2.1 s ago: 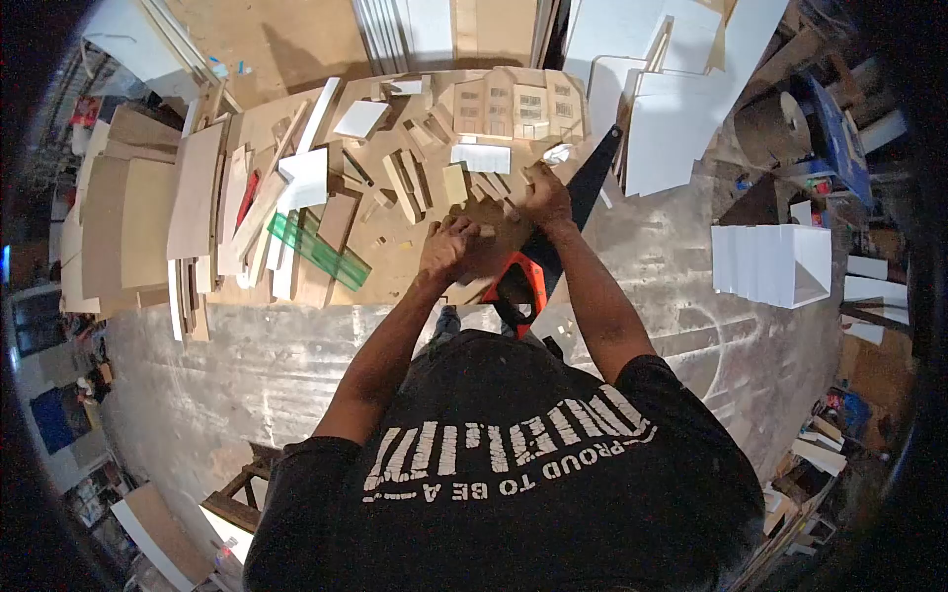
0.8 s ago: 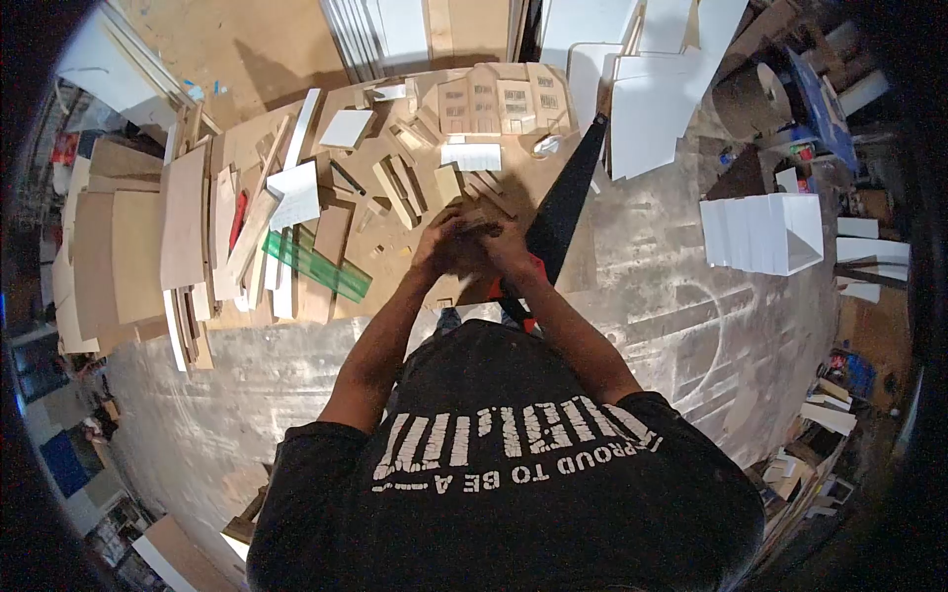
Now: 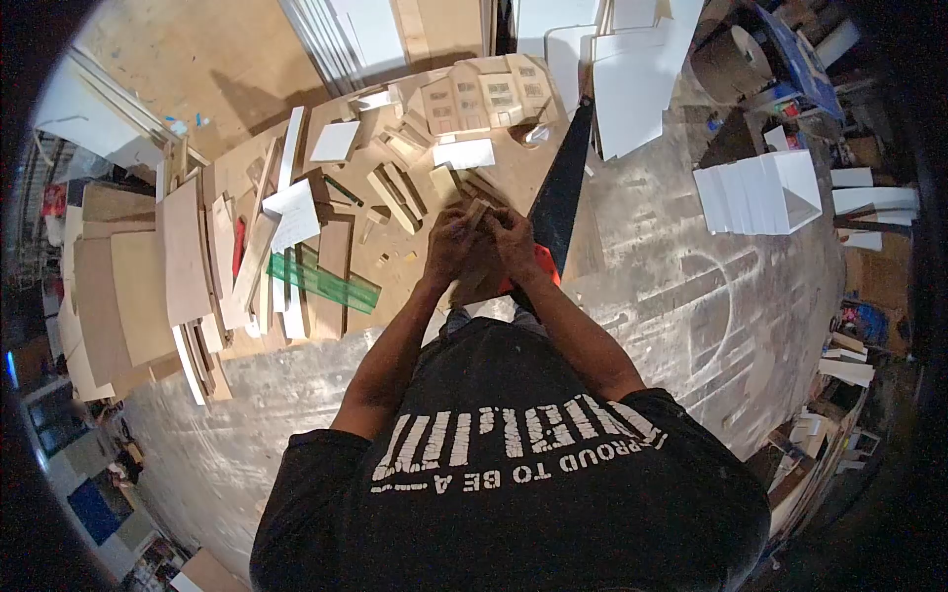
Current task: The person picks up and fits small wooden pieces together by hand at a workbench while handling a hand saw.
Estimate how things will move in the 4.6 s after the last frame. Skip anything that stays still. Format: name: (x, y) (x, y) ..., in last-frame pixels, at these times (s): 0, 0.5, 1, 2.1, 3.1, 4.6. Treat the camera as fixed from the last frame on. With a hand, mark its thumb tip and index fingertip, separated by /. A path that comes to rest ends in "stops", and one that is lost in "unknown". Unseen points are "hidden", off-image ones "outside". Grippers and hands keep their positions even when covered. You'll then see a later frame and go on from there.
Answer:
short wooden strips: (478, 213) (485, 225) (488, 226) (505, 165) (495, 177) hidden
left hand: (475, 232)/(473, 215) (485, 241)/(480, 225) (489, 245)/(487, 236) (427, 244)/(430, 241) outside (285, 238)/(273, 203)
right hand: (485, 217)/(486, 214) (495, 229)/(491, 197) (502, 225)/(494, 212) (528, 173)/(523, 173) (515, 246)/(514, 244) (320, 287)/(321, 256)

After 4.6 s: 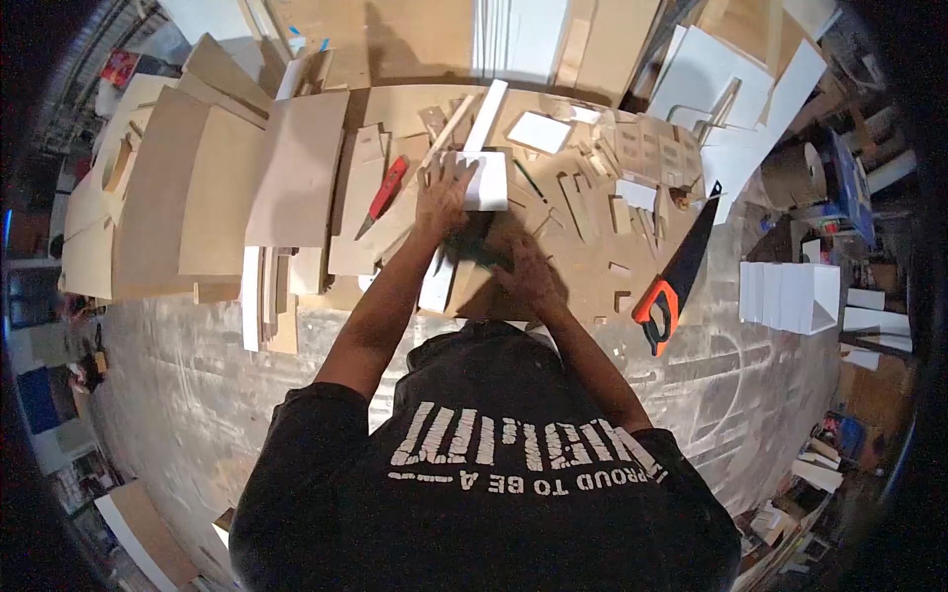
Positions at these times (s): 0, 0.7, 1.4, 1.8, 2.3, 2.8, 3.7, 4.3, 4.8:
green plastic ruler: (477, 252) (487, 227) stops
white paper sheet: (480, 179) (342, 128) (391, 121) stops
left hand: (462, 201)/(471, 160) (352, 149)/(342, 134) (420, 217)/(420, 216) (437, 229)/(431, 214) (447, 236)/(436, 217) (456, 258)/(447, 238) stops
right hand: (499, 265)/(511, 235) (495, 272)/(507, 230) (479, 257)/(492, 233) (510, 273)/(517, 257) (585, 214)/(595, 205) (585, 209)/(586, 203) (576, 234)/(584, 204) (585, 227)/(593, 217) (584, 246)/(585, 230)

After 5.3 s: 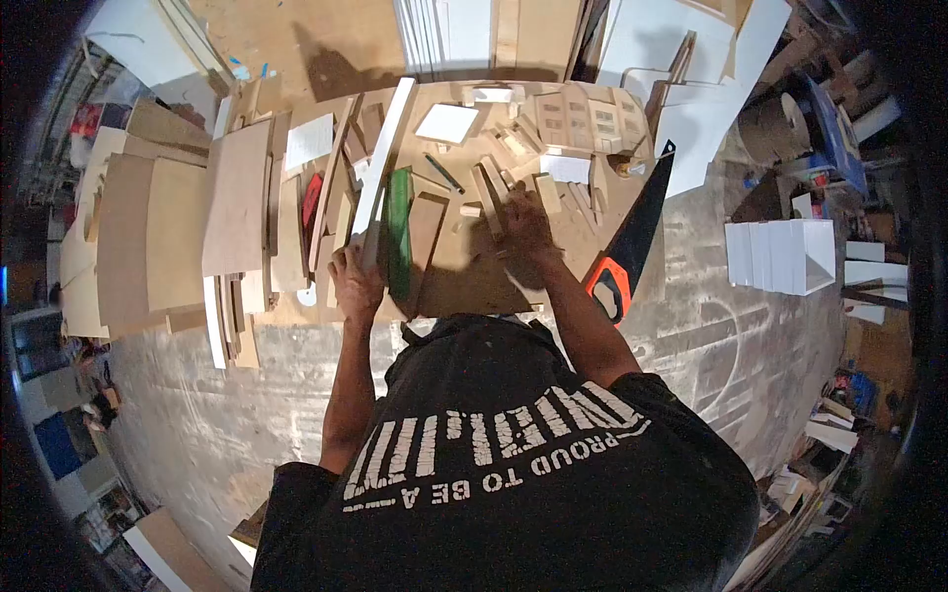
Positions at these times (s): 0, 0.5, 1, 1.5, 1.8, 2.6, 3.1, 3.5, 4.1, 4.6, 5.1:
flat wooden slat: (496, 181) (485, 171) (481, 171) (495, 179) (495, 170) (529, 177) (514, 190) (490, 164) (553, 174) (609, 186) (614, 182)
narrow wooden stick: (486, 200) (486, 200) (486, 200) (486, 200) (486, 200) (486, 200) (486, 200) (486, 200) (454, 175) (465, 191) (465, 191)
left hand: (375, 264)/(359, 246) (373, 266)/(356, 249) (375, 268)/(357, 247) (378, 262)/(362, 241) (450, 239)/(451, 219) (453, 226)/(453, 220) (455, 221)/(446, 214) (431, 238)/(426, 235) (401, 268)/(396, 260) (433, 262)/(424, 251) (432, 279)/(397, 251)
right hand: (509, 211)/(509, 202) (491, 207)/(499, 185) (482, 204)/(476, 189) (498, 181)/(502, 176) (508, 183)/(506, 179) (519, 186)/(520, 181) (514, 194)/(506, 172) (495, 174)/(495, 165) (466, 191)/(474, 166) (608, 204)/(618, 193) (609, 208)/(621, 192)

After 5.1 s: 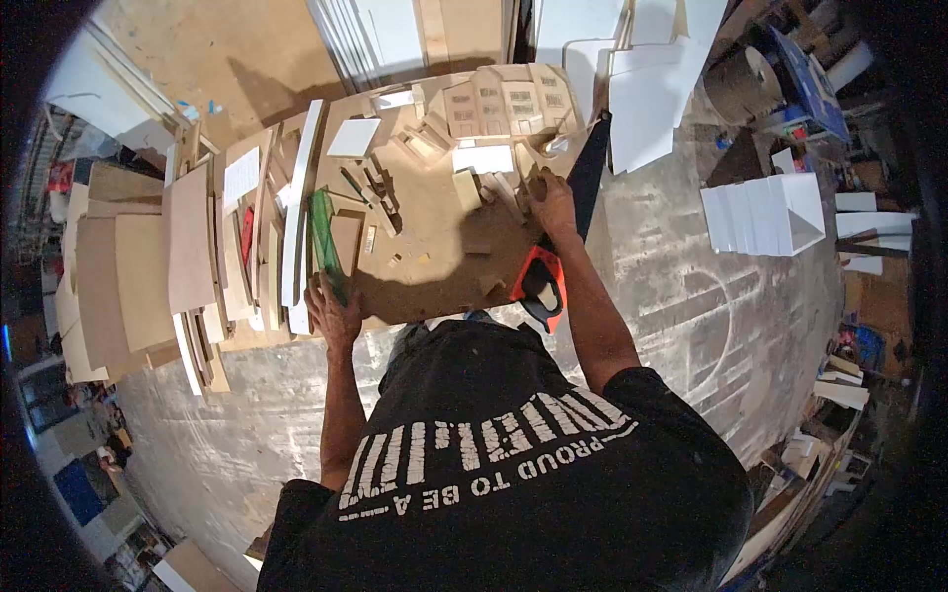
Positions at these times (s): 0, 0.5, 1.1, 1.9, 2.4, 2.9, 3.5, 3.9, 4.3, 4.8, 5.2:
right hand: (531, 194)/(543, 174) (536, 190)/(546, 179) (515, 203)/(527, 194) (530, 175)/(542, 172) (527, 168)/(543, 166) (518, 189)/(544, 173) (535, 199)/(555, 182) (518, 200)/(539, 182) (526, 205)/(546, 181) (534, 200)/(556, 176) (509, 211)/(521, 197)

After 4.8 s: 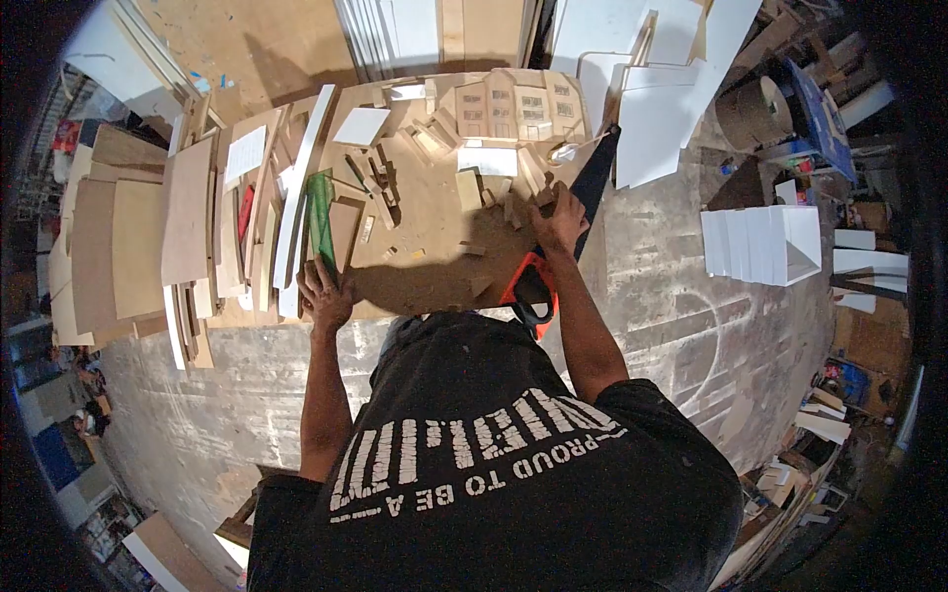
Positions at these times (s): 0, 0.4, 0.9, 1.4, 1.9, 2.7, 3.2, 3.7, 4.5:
small wooden block: hidden hidden hidden hidden hidden (486, 247) (552, 252) (584, 203) (560, 188)
right hand: (535, 206)/(559, 185) (509, 215)/(522, 202) (558, 198)/(562, 196) (515, 201)/(526, 204) (513, 202)/(521, 195) (482, 239)/(482, 231) (549, 265)/(552, 261) (571, 201)/(580, 204) (557, 189)/(558, 180)

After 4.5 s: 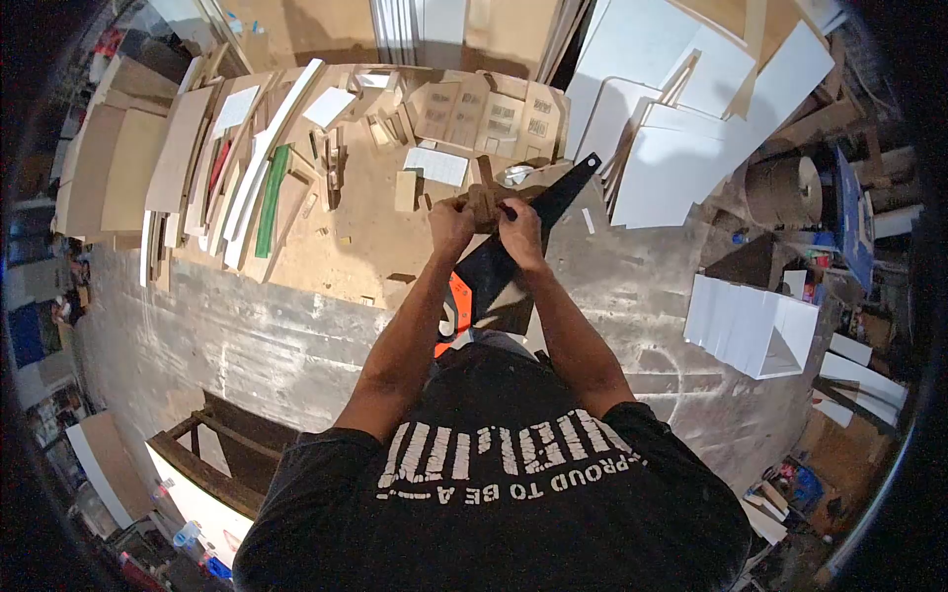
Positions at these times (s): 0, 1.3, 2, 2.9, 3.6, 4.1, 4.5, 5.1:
hand saw with orange handle: (504, 252) (504, 252) (504, 252) (492, 261) (497, 256) (499, 253) (493, 254) (480, 264)
small wooden block: (504, 210) (515, 222) (428, 247) (433, 245) hidden hidden hidden hidden
left hand: (472, 203)/(467, 205) (438, 230)/(437, 213) (414, 245)/(414, 231) (388, 257)/(390, 245) (487, 225)/(476, 201) (475, 217)/(473, 193) (459, 220)/(458, 190) (175, 497)/(186, 505)
right hand: (500, 210)/(505, 201) (505, 221)/(508, 217) (447, 247)/(450, 235) (491, 219)/(489, 207) (519, 247)/(526, 229) (521, 250)/(531, 232) (514, 245)/(523, 228) (494, 281)/(505, 266)

